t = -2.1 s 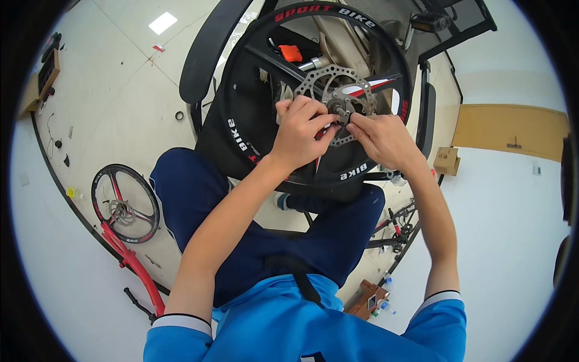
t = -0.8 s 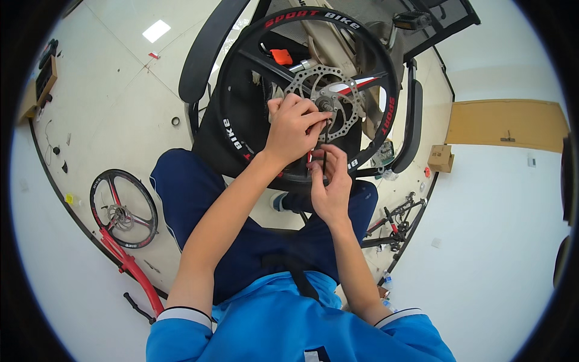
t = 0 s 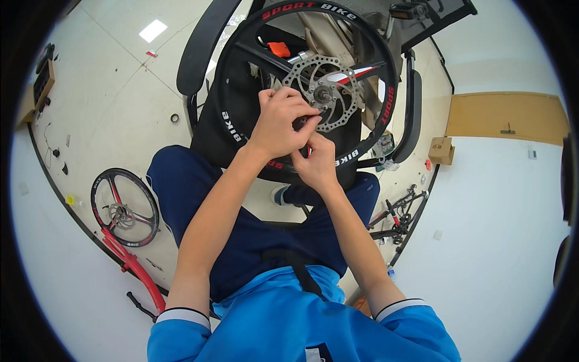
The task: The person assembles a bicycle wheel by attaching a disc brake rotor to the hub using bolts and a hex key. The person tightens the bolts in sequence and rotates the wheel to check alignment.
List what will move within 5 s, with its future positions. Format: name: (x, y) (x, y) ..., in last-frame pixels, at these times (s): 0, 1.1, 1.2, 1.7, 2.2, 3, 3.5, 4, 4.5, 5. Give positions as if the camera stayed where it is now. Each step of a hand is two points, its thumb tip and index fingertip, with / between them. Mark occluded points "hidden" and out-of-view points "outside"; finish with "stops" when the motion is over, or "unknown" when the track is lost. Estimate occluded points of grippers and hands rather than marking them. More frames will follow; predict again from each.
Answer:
thin black hex key: (308, 150) (311, 194) (311, 193) (306, 195) (318, 172) (316, 125) hidden hidden hidden hidden
small silver rotor bolt: hidden hidden hidden hidden (294, 184) (275, 188) (271, 182) hidden hidden hidden
left hand: (315, 123)/(314, 116) (307, 99)/(312, 91) (308, 98)/(313, 91) (315, 100)/(309, 99) (291, 187)/(288, 182) (276, 191)/(276, 186) (273, 185)/(272, 179) (266, 187)/(264, 182) (267, 182)/(264, 179) (276, 70)/(263, 68)
right hand: (289, 144)/(294, 137) (301, 188)/(301, 184) (300, 186)/(300, 182) (297, 191)/(296, 188) (303, 189)/(301, 184) (315, 131)/(316, 120) (360, 80)/(342, 84) (335, 78)/(323, 92) (345, 163)/(342, 160) (345, 126)/(344, 121)

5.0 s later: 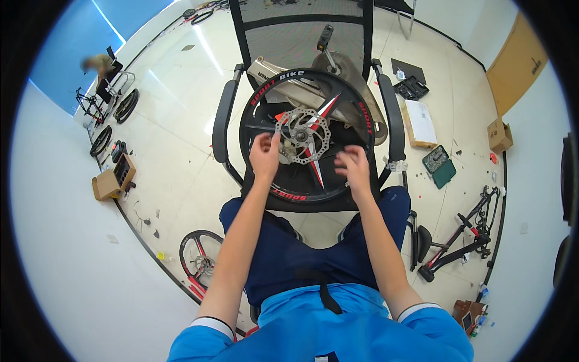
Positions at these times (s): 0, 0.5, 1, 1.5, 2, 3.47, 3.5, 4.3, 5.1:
black SPORT BIKE wheel with brake rotor: (304, 135) (306, 146) (301, 132) (297, 136) (339, 154) (311, 129) (313, 130) (312, 162) (314, 147)
left hand: (276, 134)/(272, 136) (277, 122)/(287, 138) (249, 116)/(269, 139) (224, 173)/(257, 195) (288, 159)/(297, 185) (282, 126)/(292, 141) (283, 127)/(293, 142) (279, 174)/(291, 188) (281, 155)/(291, 173)
right hand: (341, 152)/(345, 149) (334, 123)/(318, 138) (347, 102)/(325, 123) (393, 120)/(375, 132) (397, 157)/(382, 156) (341, 138)/(333, 144) (341, 137)/(334, 143) (315, 165)/(315, 165) (327, 155)/(327, 147)

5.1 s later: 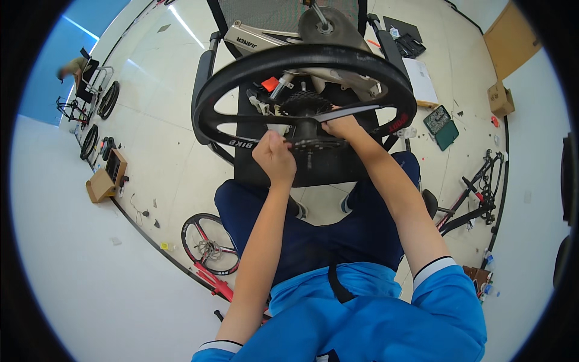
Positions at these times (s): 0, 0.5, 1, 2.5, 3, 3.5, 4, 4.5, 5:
black SPORT BIKE wheel with brake rotor: (306, 116) (297, 101) (299, 94) (287, 84) stops
small silver rotor bolt: hidden hidden hidden hidden (317, 160) hidden hidden hidden (320, 99)
left hand: (269, 130)/(283, 149) (259, 103)/(274, 123) (256, 84)/(272, 107) (270, 175)/(276, 179) (312, 162)/(312, 165) (315, 179)/(311, 182) (311, 174)/(309, 180) (339, 184)/(334, 185) (341, 180)/(337, 183)
right hand: (321, 121)/(320, 112) (328, 123)/(323, 116) (322, 121)/(321, 116) (337, 115)/(337, 106) (323, 157)/(324, 150) (369, 155)/(369, 150) (375, 155)/(371, 150) (324, 126)/(321, 117) (321, 107)/(317, 90)

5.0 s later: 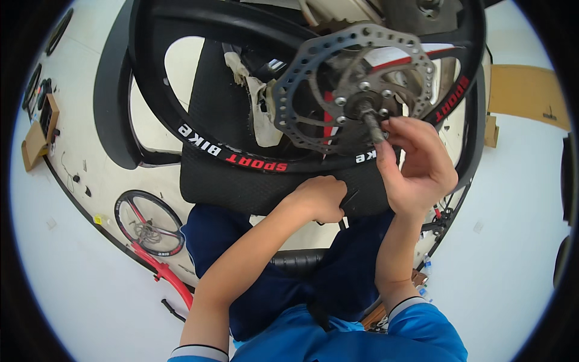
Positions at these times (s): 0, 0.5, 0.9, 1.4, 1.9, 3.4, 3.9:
small silver rotor bolt: (385, 134) (368, 133) (365, 129) (372, 131) stops
left hand: (334, 209)/(327, 209) (323, 206)/(326, 199) (328, 184)/(322, 186) (338, 173)/(337, 171) (340, 165)/(343, 162) (351, 139)/(353, 129) (356, 137)/(356, 126)
right hand: (376, 144)/(390, 121) (361, 140)/(378, 130) (356, 135)/(377, 129) (358, 134)/(380, 136) (356, 132)/(378, 135) (376, 137)/(378, 128) (374, 134)/(376, 127)

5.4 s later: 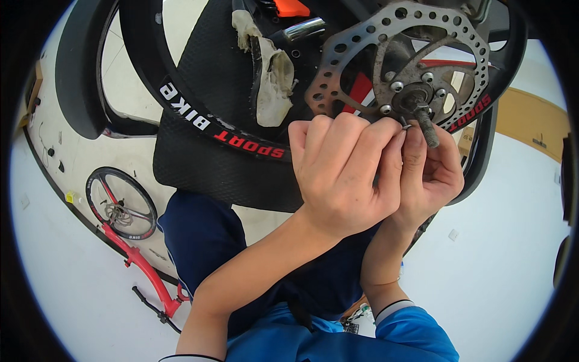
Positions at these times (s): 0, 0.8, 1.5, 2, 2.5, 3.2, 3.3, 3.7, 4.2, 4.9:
left hand: (383, 133)/(389, 126) (383, 133)/(391, 121) (382, 128)/(386, 122) (383, 131)/(383, 122) (383, 128)/(388, 118) (390, 137)/(394, 128) (389, 139)/(393, 129) (379, 133)/(389, 123) (394, 136)/(395, 119) (393, 129)/(395, 110)

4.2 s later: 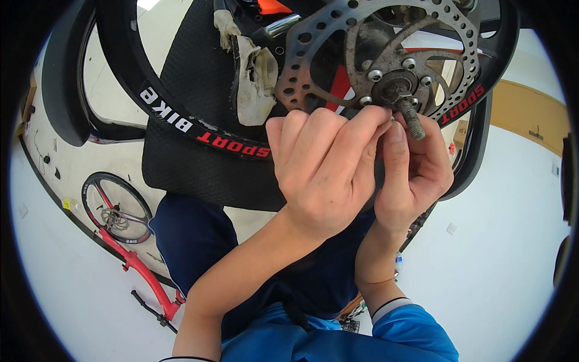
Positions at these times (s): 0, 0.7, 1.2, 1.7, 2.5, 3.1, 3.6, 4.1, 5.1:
left hand: (377, 130)/(377, 113) (376, 123)/(376, 103) (357, 127)/(368, 117) (371, 125)/(369, 112) (377, 123)/(372, 110) (367, 118)/(372, 108) (362, 122)/(373, 115) (375, 123)/(370, 114) (369, 129)/(381, 114)
right hand: (391, 125)/(394, 115) (391, 126)/(394, 116) (391, 129)/(400, 115) (390, 128)/(399, 117) (396, 126)/(402, 114) (399, 126)/(394, 115) (399, 125)/(396, 114) (398, 123)/(402, 114) (409, 132)/(397, 117)

